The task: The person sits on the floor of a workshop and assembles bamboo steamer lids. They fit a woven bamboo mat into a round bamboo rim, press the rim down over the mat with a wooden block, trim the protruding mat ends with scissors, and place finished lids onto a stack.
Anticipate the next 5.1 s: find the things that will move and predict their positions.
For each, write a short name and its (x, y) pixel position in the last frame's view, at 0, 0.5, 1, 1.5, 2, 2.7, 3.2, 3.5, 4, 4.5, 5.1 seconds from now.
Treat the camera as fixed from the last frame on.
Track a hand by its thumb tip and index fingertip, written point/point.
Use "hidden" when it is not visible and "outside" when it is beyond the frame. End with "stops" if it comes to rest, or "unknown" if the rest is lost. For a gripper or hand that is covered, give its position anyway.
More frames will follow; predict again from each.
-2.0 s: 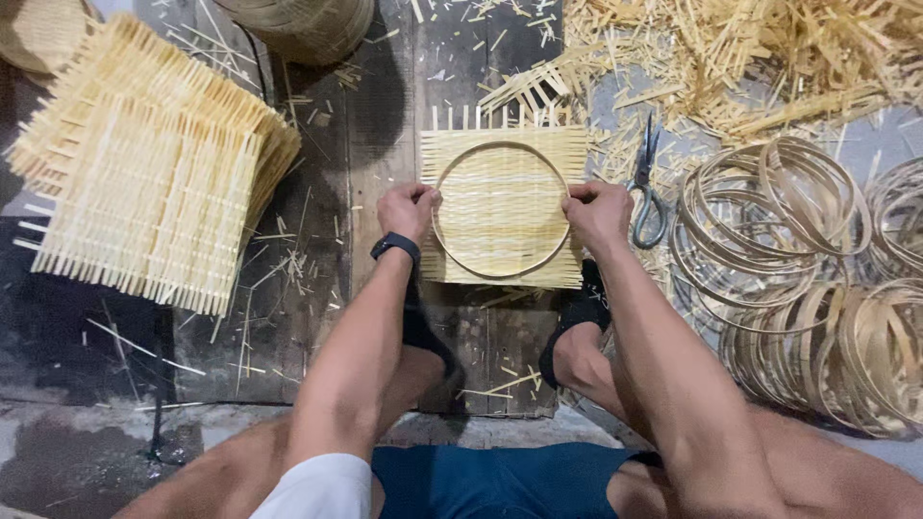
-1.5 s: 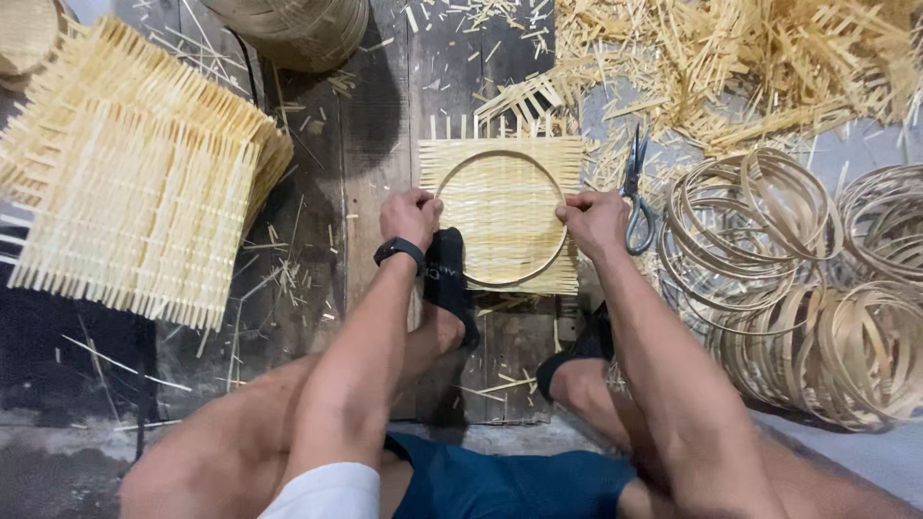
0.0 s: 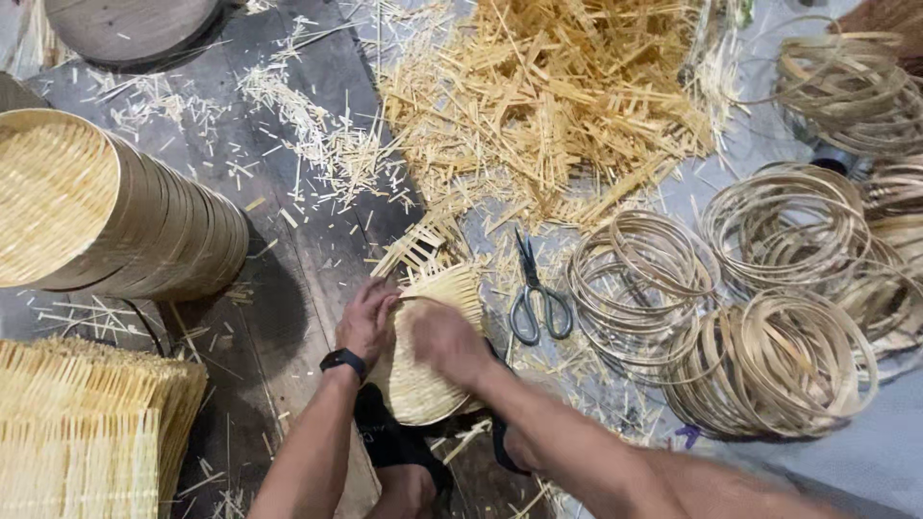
woven bamboo mat: (425, 353) (423, 360) (417, 357) (412, 360) (407, 361) (412, 358) (426, 360) (426, 361) (422, 363) stops
round bamboo rim: (427, 360) (422, 358) (417, 355) (410, 357) (401, 358) (413, 355) (423, 358) stops
round wooden block with handle: hidden hidden hidden (407, 351) (400, 353) (414, 354) (423, 354) stops
metal scissors: (535, 293) (535, 293) (535, 293) (535, 293) (528, 287) (479, 360) (492, 333) (485, 322) (485, 312) (490, 308) (480, 310)
left hand: (392, 299)/(397, 293) (396, 291)/(394, 300) (415, 311)/(402, 295) (408, 411)/(415, 380) (433, 363)/(373, 318) (445, 377)/(407, 326) (446, 380)/(427, 325) (445, 382)/(428, 324) (431, 377)/(442, 322) (451, 372)/(429, 319) (449, 375)/(440, 330)
right hand: (405, 356)/(402, 328) (416, 290)/(430, 305) (439, 283)/(444, 286) (546, 314)/(555, 307) (527, 320)/(547, 294) (461, 374)/(482, 394) (507, 350)/(524, 326) (499, 328)/(520, 307) (515, 318)/(518, 310) (506, 316)/(515, 304) (514, 313)/(510, 296)

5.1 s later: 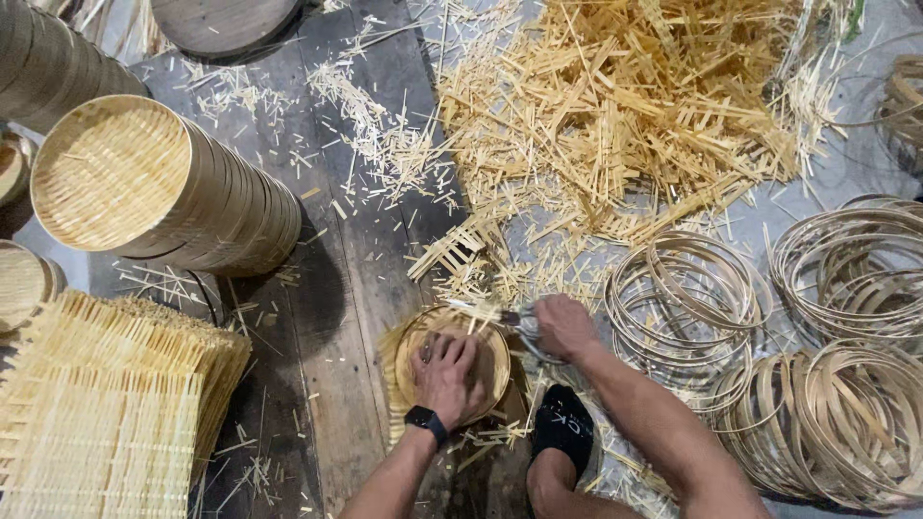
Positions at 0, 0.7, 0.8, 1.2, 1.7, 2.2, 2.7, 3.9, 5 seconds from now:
woven bamboo mat: (447, 369) (446, 368) (447, 368) (447, 364) (458, 362) (464, 365) (465, 364) (462, 369) (466, 374)
round wooden block with handle: (453, 363) (457, 364) (457, 364) (455, 361) (464, 362) (468, 368) (469, 367) (464, 371) (469, 375)
metal scissors: (515, 323) (512, 323) (515, 321) (517, 317) (526, 323) (526, 323) (518, 324) (521, 328) (562, 287)
left hand: (476, 386)/(471, 339) (486, 365)/(442, 326) (489, 373)/(453, 322) (485, 382)/(457, 319) (487, 401)/(483, 332) (482, 408)/(495, 345) (505, 386)/(468, 325) (479, 407)/(497, 358) (479, 363)/(436, 335)
right hand: (551, 330)/(549, 312) (537, 334)/(549, 314) (542, 332)/(549, 317) (528, 337)/(560, 314) (548, 328)/(554, 317) (541, 334)/(557, 319) (532, 336)/(551, 308) (538, 334)/(555, 310) (550, 310)/(592, 306)

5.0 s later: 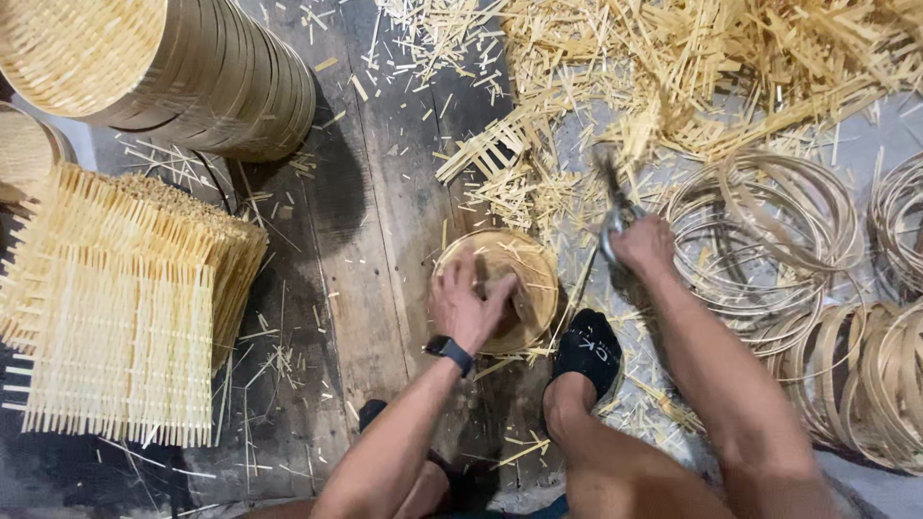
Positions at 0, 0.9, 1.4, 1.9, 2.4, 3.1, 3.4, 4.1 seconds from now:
woven bamboo mat: (495, 291) (502, 300) (493, 295) (495, 286) (497, 270) (488, 288) (492, 290) (468, 281)
round bamboo rim: (495, 291) (502, 300) (493, 295) (496, 286) (497, 270) (489, 287) (493, 290) (468, 281)
round wooden block with handle: (498, 291) (500, 308) (492, 300) (494, 287) (497, 271) (481, 290) (484, 292) (623, 250)
metal scissors: (616, 206) (590, 211) stops
left hand: (510, 282)/(466, 247) (513, 251)/(499, 234) (429, 246)/(431, 261) (440, 275)/(434, 271) (475, 314)/(480, 311) (413, 278)/(440, 272) (418, 272)/(444, 281) (510, 336)/(512, 307)
right hand: (596, 230)/(644, 230) (536, 275)/(544, 267) (539, 295)/(543, 287) (551, 292)/(551, 292) (542, 302)/(539, 307) (463, 318)/(482, 249) (463, 327)/(475, 253) (645, 252)/(670, 220)

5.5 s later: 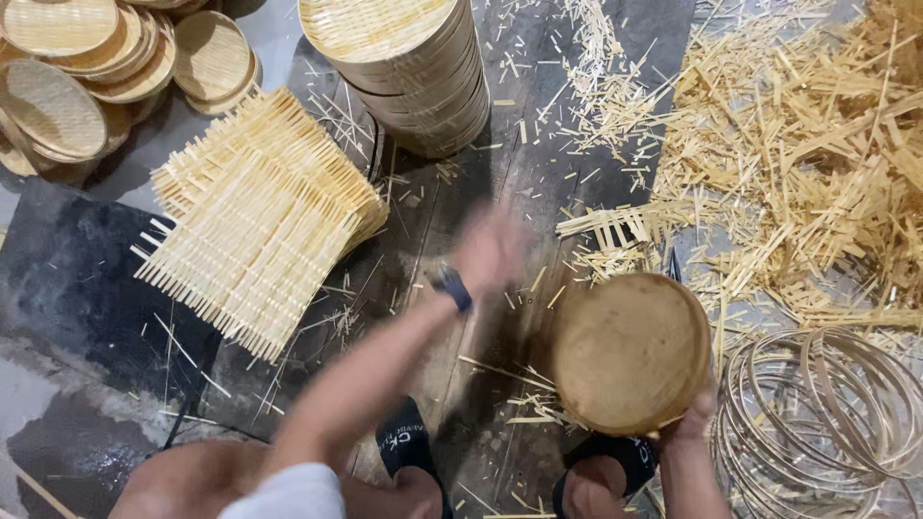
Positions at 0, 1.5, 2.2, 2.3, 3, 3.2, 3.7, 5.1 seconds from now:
woven bamboo mat: (248, 252) (557, 324) (555, 332) stops
round bamboo rim: hidden hidden hidden hidden outside outside outside (647, 435)
left hand: (518, 220)/(524, 209) (494, 307)/(463, 283) (464, 310)/(442, 288) (458, 305)/(435, 281) (494, 299)/(474, 265) (532, 327)/(519, 285) (728, 477)/(740, 439) (584, 317)/(622, 338)
right hand: (691, 360)/(661, 323) (610, 343)/(637, 332) (736, 380)/(781, 377) (776, 397)/(817, 395) outside outside outside (729, 360)/(749, 327)

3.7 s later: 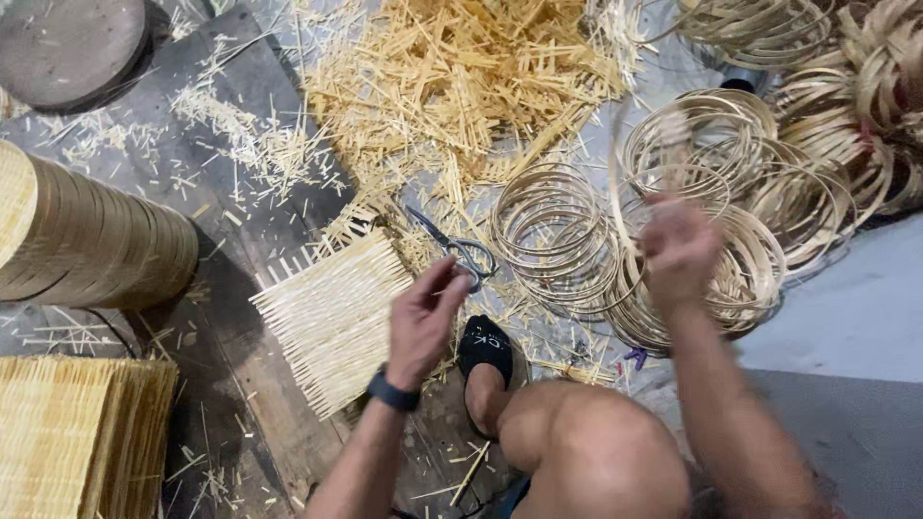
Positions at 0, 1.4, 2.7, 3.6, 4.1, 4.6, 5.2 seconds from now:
woven bamboo mat: (340, 320) (340, 320) (340, 320) (340, 320) (340, 320) (354, 285) (351, 303)
round bamboo rim: (656, 180) (386, 305) (361, 305) (361, 304) (361, 306) (367, 298) (368, 308)
left hand: (462, 284)/(457, 259) (287, 276)/(333, 267) (301, 329)/(297, 333) (313, 332)/(305, 329) (315, 331)/(306, 332) (328, 261)/(334, 261) (332, 259)/(335, 264)
right hand: (664, 216)/(654, 228) (354, 221)/(360, 196) (400, 267)/(401, 251) (399, 265)/(402, 259) (398, 264)/(403, 258) (367, 381)/(340, 337) (351, 254)/(350, 254)

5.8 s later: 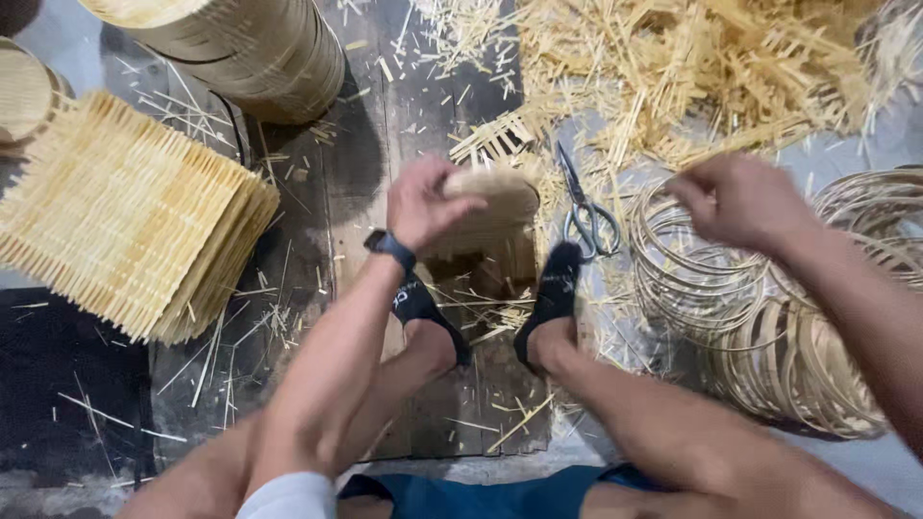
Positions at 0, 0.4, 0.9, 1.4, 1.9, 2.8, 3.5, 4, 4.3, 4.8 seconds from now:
round wooden block with handle: hidden (455, 248) (465, 241) (466, 249) (465, 253) (487, 253) (484, 258) (480, 258) (473, 256) (477, 262)
metal scissors: (581, 206) (577, 202) (576, 229) (530, 266) (528, 261) (561, 244) (560, 243) (546, 235) (553, 234) (528, 229)
woven bamboo mat: (487, 195) (459, 252) (468, 243) (468, 254) (469, 260) (489, 260) (486, 264) (478, 265) stops
round bamboo rim: (487, 198) (456, 248) (464, 240) (466, 253) (465, 255) (487, 254) (484, 258) (480, 260) stops
left hand: (478, 201)/(457, 176) (450, 310)/(435, 277) (484, 266)/(435, 203) (490, 277)/(450, 213) (503, 287)/(471, 224) (523, 280)/(491, 221) (507, 294)/(496, 228) (488, 304)/(503, 236) (511, 269)/(464, 222) (508, 290)/(494, 234)
right hand: (678, 194)/(683, 192) (571, 236)/(588, 221) (564, 246)/(566, 241) (513, 279)/(526, 300) (510, 273)/(523, 292) (571, 259)/(597, 236) (568, 256)/(590, 244) (560, 252)/(583, 228) (561, 239)/(576, 229) (570, 248)/(580, 225)

